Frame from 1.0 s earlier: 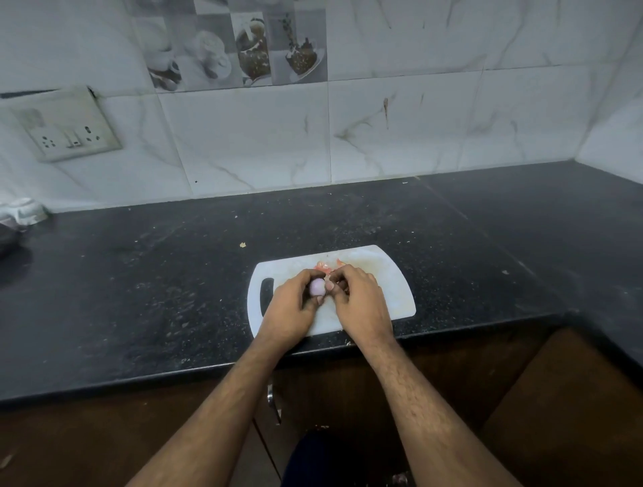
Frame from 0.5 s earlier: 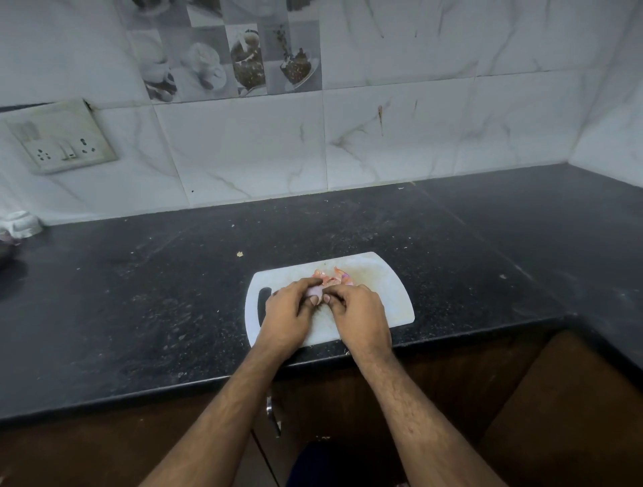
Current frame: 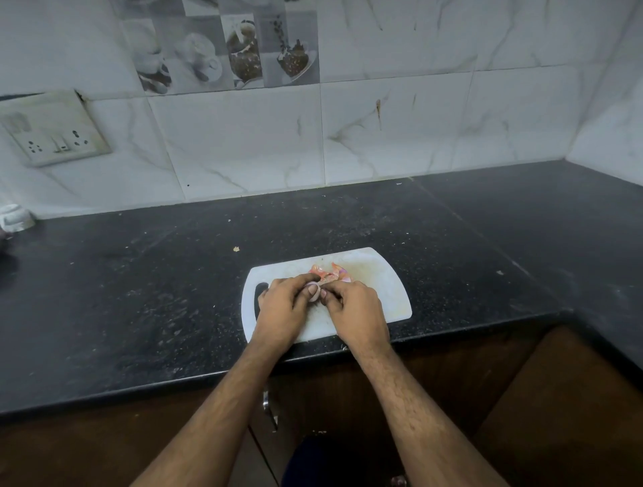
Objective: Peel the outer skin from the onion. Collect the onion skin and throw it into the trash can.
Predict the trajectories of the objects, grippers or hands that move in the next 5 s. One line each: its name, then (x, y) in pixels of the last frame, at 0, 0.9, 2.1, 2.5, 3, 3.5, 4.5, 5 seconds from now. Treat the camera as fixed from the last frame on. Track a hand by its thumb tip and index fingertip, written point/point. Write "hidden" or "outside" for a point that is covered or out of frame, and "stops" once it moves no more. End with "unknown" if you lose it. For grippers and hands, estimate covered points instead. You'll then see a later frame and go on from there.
small purple onion: (312, 291) (296, 283) (288, 277) (289, 278) stops
pink onion skins: (331, 272) (323, 275) hidden hidden (366, 322) hidden hidden hidden
left hand: (311, 284)/(317, 274) (304, 285)/(287, 261) (295, 284)/(304, 269) (303, 275)/(305, 261) (331, 284)/(327, 279) (349, 301)/(351, 279) (363, 310)/(370, 314) (342, 321)/(353, 353)
right hand: (324, 288)/(320, 284) (351, 283)/(340, 263) (324, 305)/(316, 301) (343, 293)/(341, 290) (345, 316)/(351, 313) (371, 312)/(379, 321) (414, 277)/(410, 306) (405, 303)/(393, 325)

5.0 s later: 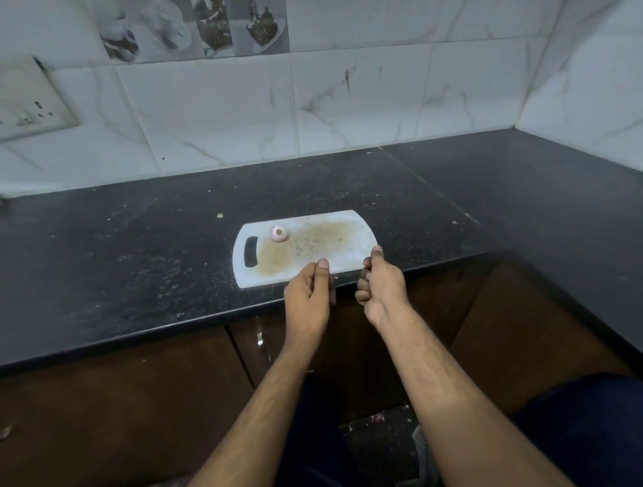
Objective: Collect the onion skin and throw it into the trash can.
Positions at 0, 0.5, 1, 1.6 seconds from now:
pink onion skins: hidden (319, 357) (234, 382) outside
left hand: (323, 261)/(333, 287) (255, 333)/(305, 321) (178, 386)/(220, 362) outside/(8, 479)
right hand: (375, 247)/(366, 265) (327, 317)/(310, 328) (249, 352)/(221, 357) (15, 444)/outside

